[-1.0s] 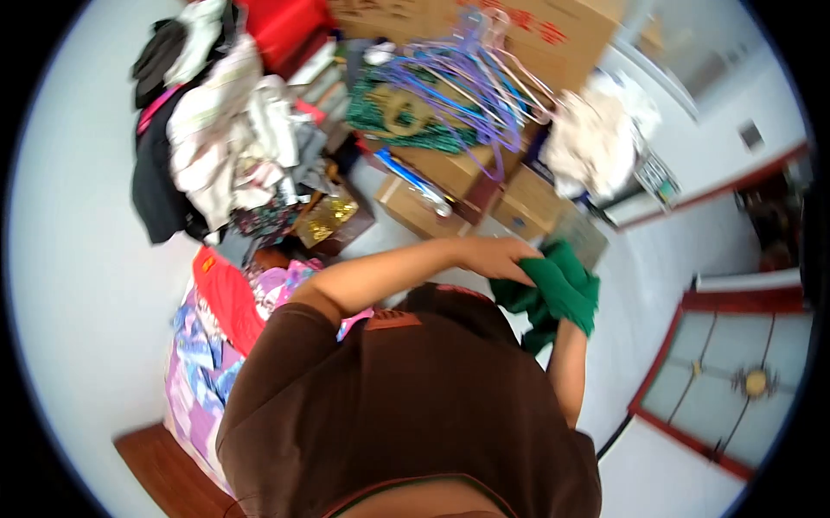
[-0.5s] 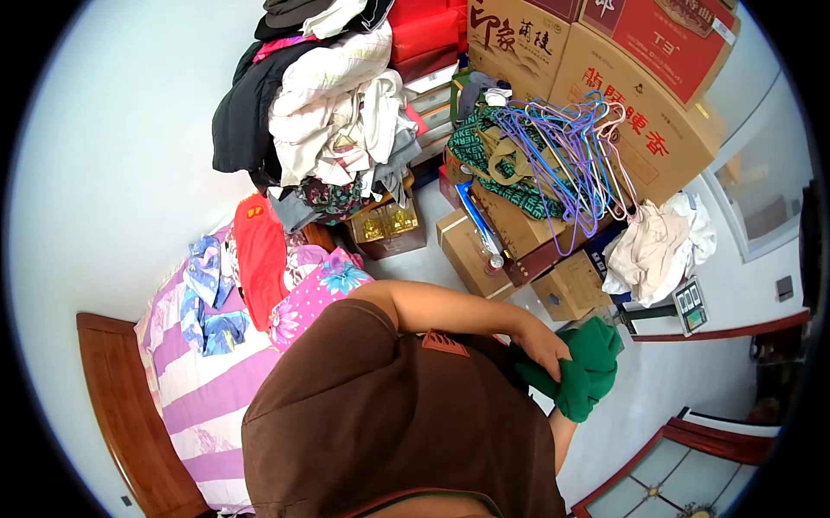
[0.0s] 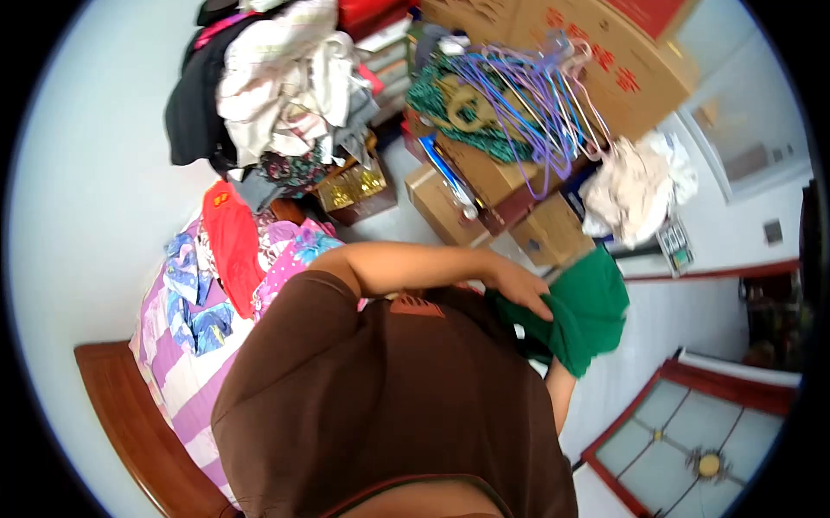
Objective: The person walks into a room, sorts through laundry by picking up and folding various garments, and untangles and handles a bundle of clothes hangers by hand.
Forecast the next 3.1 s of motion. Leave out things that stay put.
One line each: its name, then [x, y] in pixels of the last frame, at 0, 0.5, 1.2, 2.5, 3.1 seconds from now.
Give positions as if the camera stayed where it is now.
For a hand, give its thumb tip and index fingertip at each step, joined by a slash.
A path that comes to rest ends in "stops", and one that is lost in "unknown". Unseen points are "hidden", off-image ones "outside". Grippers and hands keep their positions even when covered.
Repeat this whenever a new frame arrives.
green garment: [578, 312] [540, 293] [568, 284] [538, 273] [556, 279]
left hand: [551, 321]/[544, 329] [532, 237]/[541, 246] [485, 172]/[489, 181] [533, 260]/[541, 254] [452, 204]/[455, 200]
right hand: [580, 318]/[581, 313] [571, 312]/[562, 305] [678, 349]/[681, 337] [586, 275]/[578, 262] [655, 311]/[655, 296]

